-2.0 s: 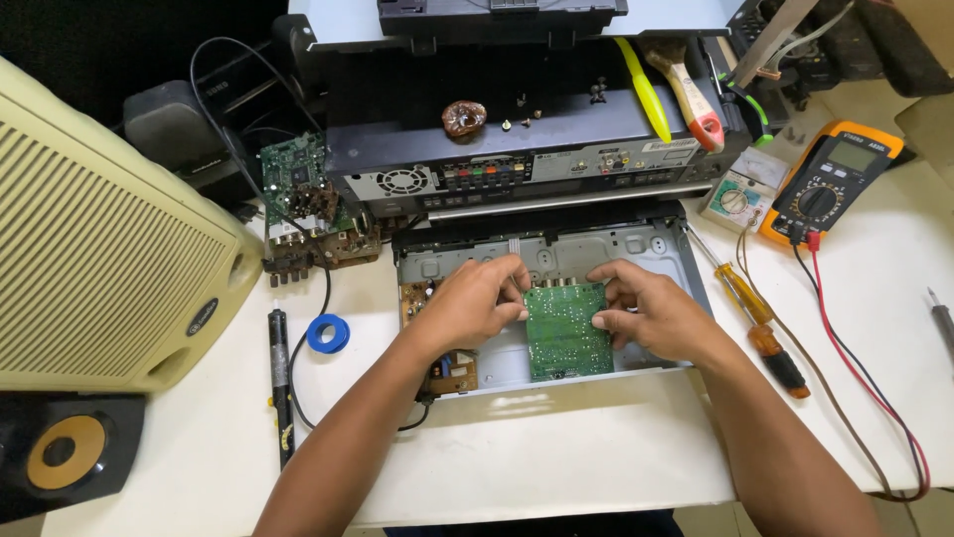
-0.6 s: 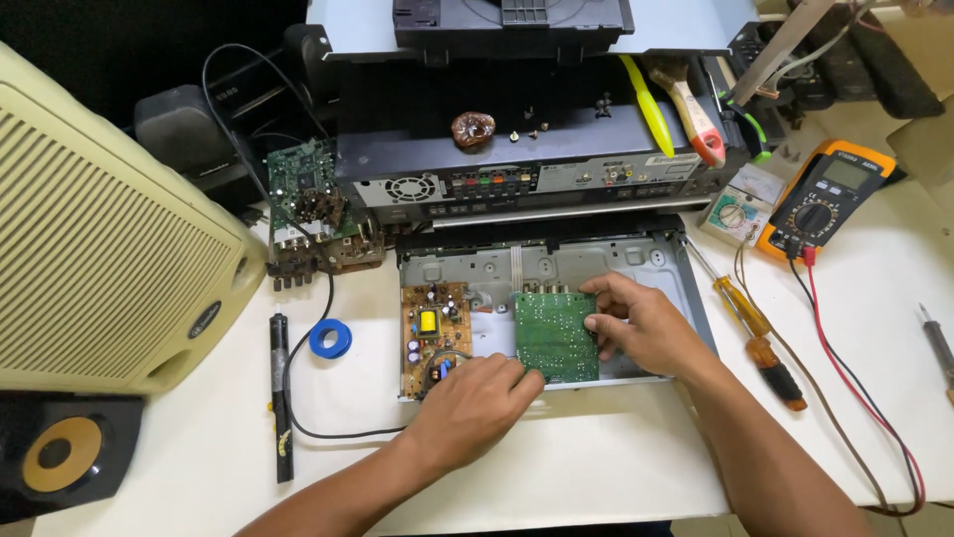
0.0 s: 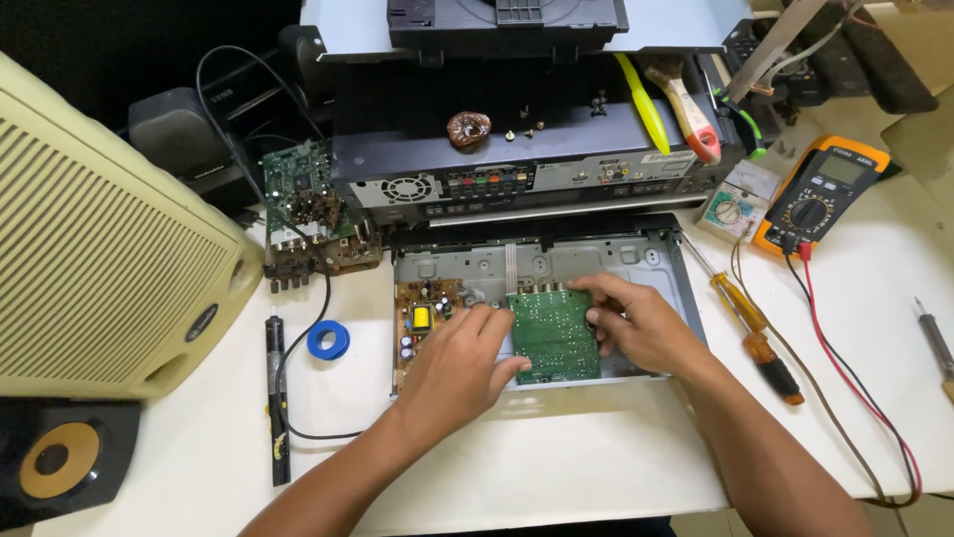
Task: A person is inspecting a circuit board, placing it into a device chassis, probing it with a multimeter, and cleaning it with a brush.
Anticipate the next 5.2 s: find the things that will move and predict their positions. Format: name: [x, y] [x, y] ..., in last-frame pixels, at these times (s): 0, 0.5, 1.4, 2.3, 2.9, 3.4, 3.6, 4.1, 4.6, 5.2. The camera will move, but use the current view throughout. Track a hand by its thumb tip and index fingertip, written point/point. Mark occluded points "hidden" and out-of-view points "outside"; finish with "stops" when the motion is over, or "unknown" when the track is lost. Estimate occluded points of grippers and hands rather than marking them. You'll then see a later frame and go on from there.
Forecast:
green circuit board: [555, 336] [562, 334] [570, 335] [574, 336] [570, 329] [559, 330] stops
red multimeter probe: hidden hidden hidden hidden hidden hidden hidden [606, 327] [582, 312] [597, 320]
black multimeter probe: hidden hidden hidden hidden hidden hidden hidden [616, 356] [607, 360] [547, 337]
left hand: [525, 361]/[512, 318] [530, 350]/[523, 310] [532, 355]/[519, 322] [528, 360]/[516, 329] [520, 351]/[513, 323] [539, 371]/[528, 344] [555, 398]/[541, 369] [567, 364]/[559, 341] [573, 347]/[571, 342] [543, 326]/[555, 322]
right hand: [594, 313]/[574, 288] [623, 310]/[617, 278] [818, 434]/[819, 427] [904, 464]/[915, 488] [910, 494]/[903, 483] unknown

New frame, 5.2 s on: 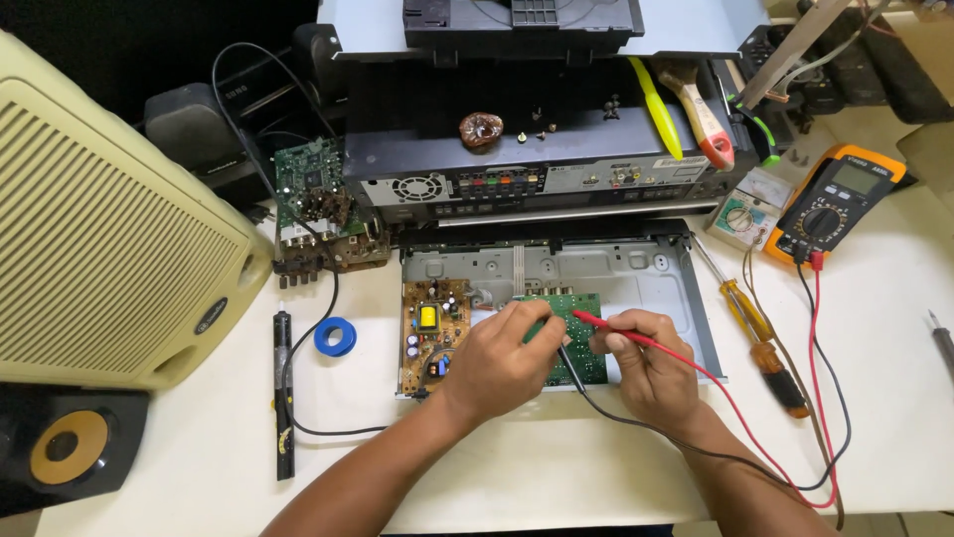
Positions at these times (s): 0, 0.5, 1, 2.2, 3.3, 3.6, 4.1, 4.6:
red multimeter probe: [605, 325] [616, 309] [590, 318] stops
black multimeter probe: [555, 340] [506, 321] stops
left hand: [551, 329]/[563, 326] [527, 310]/[530, 306] [535, 316]/[536, 312] [542, 314]/[546, 309] [535, 318]/[536, 312] stops
right hand: [615, 334]/[612, 322] [612, 315]/[613, 306] [595, 321]/[585, 310] stops

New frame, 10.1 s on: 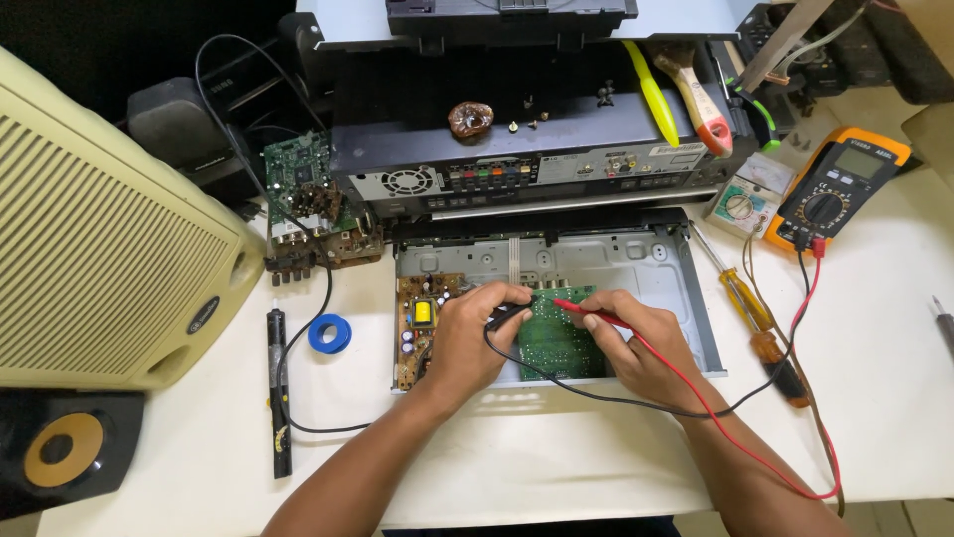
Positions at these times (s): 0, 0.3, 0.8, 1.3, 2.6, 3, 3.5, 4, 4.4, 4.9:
red multimeter probe: [584, 312] [586, 310] [598, 305] [596, 306] [617, 287] [619, 285] [617, 279] [623, 277] [616, 295] [596, 309]
black multimeter probe: [507, 313] [505, 313] [505, 314] [489, 304] [487, 308] [488, 306] [485, 302] [492, 314] [494, 315] [485, 309]
left hand: [530, 312]/[529, 304] [529, 311]/[528, 304] [527, 312]/[527, 304] [515, 299]/[512, 291] [507, 310]/[505, 307] [507, 306]/[508, 301] [506, 302]/[505, 295] [519, 321]/[518, 314] [517, 318]/[520, 309] [508, 309]/[510, 302]
right hand: [589, 318]/[582, 311] [592, 316]/[586, 308] [603, 309]/[595, 300] [601, 310]/[593, 301] [607, 291]/[599, 276] [615, 295]/[605, 272] [615, 294]/[607, 265] [611, 294]/[609, 264] [617, 288]/[606, 283] [593, 310]/[581, 298]

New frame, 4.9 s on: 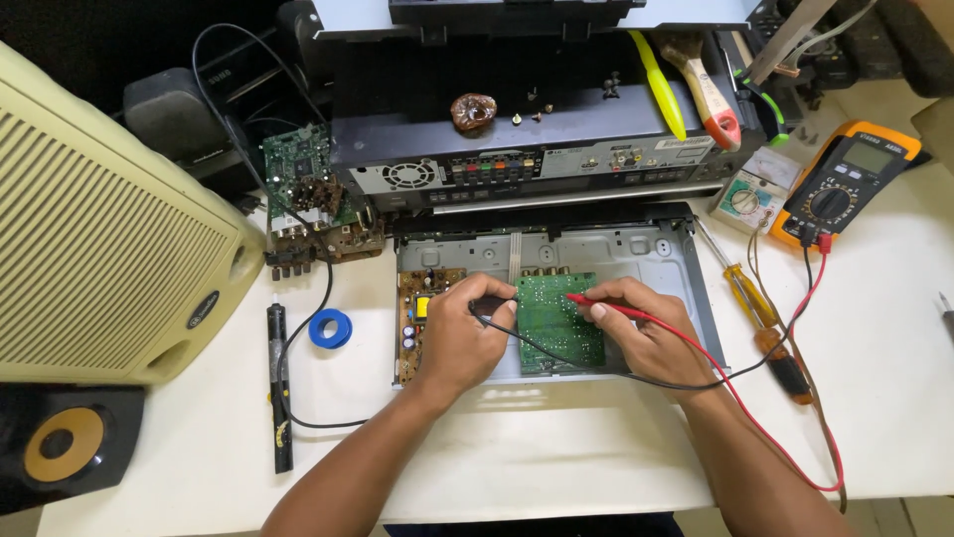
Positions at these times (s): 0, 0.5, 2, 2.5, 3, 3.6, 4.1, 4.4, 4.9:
right hand: [596, 306]/[585, 294] [600, 302]/[591, 289] [593, 300]/[582, 285] [587, 301]/[576, 284] [580, 306]/[567, 288] [582, 305]/[569, 287] [594, 294]/[586, 274] [588, 308]/[576, 290] [581, 307]/[569, 291]

